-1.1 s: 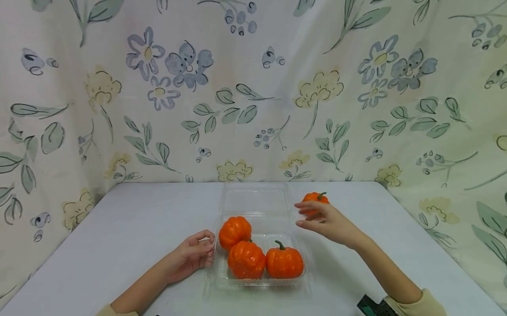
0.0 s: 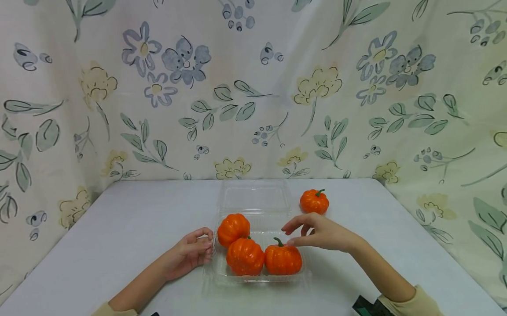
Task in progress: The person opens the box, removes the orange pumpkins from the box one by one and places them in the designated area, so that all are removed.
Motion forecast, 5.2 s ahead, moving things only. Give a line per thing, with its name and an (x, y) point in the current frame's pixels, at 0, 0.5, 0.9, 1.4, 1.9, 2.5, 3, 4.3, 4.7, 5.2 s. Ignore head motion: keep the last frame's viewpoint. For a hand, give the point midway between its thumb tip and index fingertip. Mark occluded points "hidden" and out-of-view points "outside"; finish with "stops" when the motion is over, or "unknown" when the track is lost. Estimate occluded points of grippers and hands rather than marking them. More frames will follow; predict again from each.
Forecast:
small orange pumpkin: (283, 260) (283, 260) (283, 260) (282, 258) (281, 258) (280, 257) (282, 255) (290, 241) (293, 237) (297, 230)
right hand: (286, 239) (281, 249) (281, 254) (281, 257) (278, 258) (277, 258) (279, 254) (289, 239) (292, 234) (298, 227)

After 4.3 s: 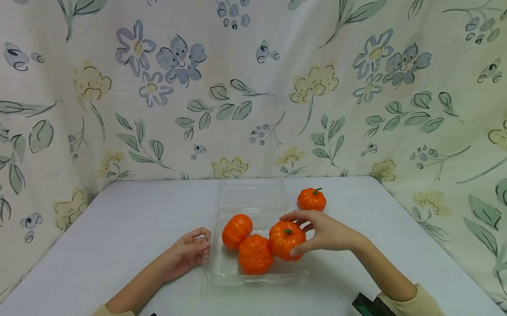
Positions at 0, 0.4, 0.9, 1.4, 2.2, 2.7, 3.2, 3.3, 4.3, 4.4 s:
small orange pumpkin: (288, 241) (290, 236) (295, 229) (301, 221) (316, 209) (325, 200) (333, 191) (335, 190) (348, 185) (349, 185)
right hand: (286, 238) (290, 234) (295, 226) (302, 219) (316, 205) (326, 195) (336, 185) (337, 184) (353, 179) (354, 179)

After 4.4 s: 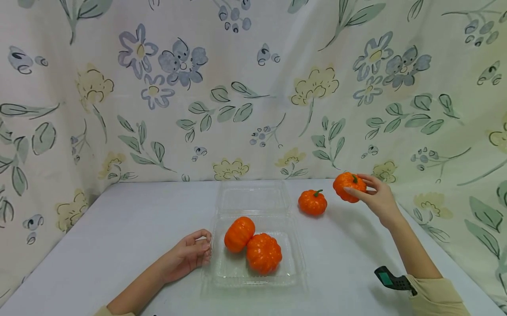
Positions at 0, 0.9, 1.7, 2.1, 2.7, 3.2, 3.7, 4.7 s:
small orange pumpkin: (349, 187) (353, 197) (352, 203) (351, 205) stops
right hand: (354, 181) (357, 192) (357, 198) (356, 199) (353, 200) (352, 200) (354, 197) (352, 190)

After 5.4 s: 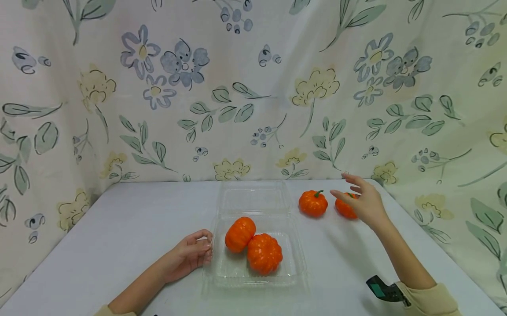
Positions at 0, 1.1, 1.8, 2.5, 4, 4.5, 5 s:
right hand: (338, 184) (300, 200) (273, 224) (261, 240) (257, 250) (261, 248) (261, 247)

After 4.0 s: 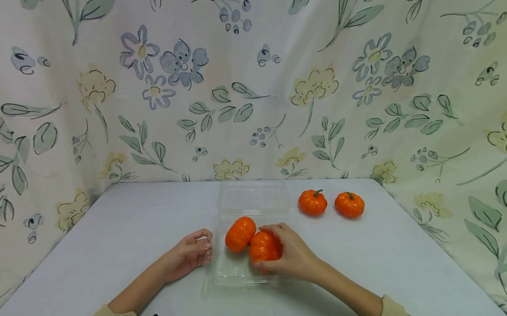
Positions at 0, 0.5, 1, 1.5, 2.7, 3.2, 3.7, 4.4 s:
small orange pumpkin: (265, 251) (268, 247) (270, 246) (271, 246) (281, 241) (286, 236) (293, 233) (303, 234)
right hand: (257, 249) (261, 247) (261, 246) (265, 245) (277, 239) (282, 236) (288, 234) (299, 234)

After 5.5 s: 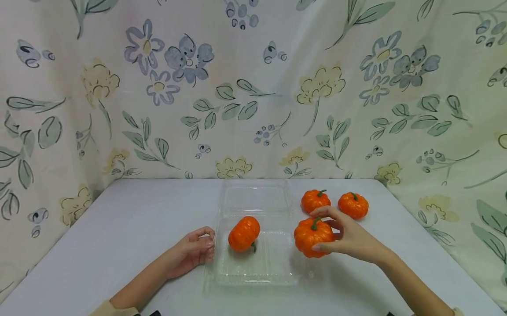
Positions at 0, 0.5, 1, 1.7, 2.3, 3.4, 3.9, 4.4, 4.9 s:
small orange pumpkin: (314, 238) (317, 238) (318, 236) (326, 227) (328, 224) (326, 230) stops
right hand: (313, 231) (316, 235) (319, 233) (326, 224) (328, 221) (325, 228) stops

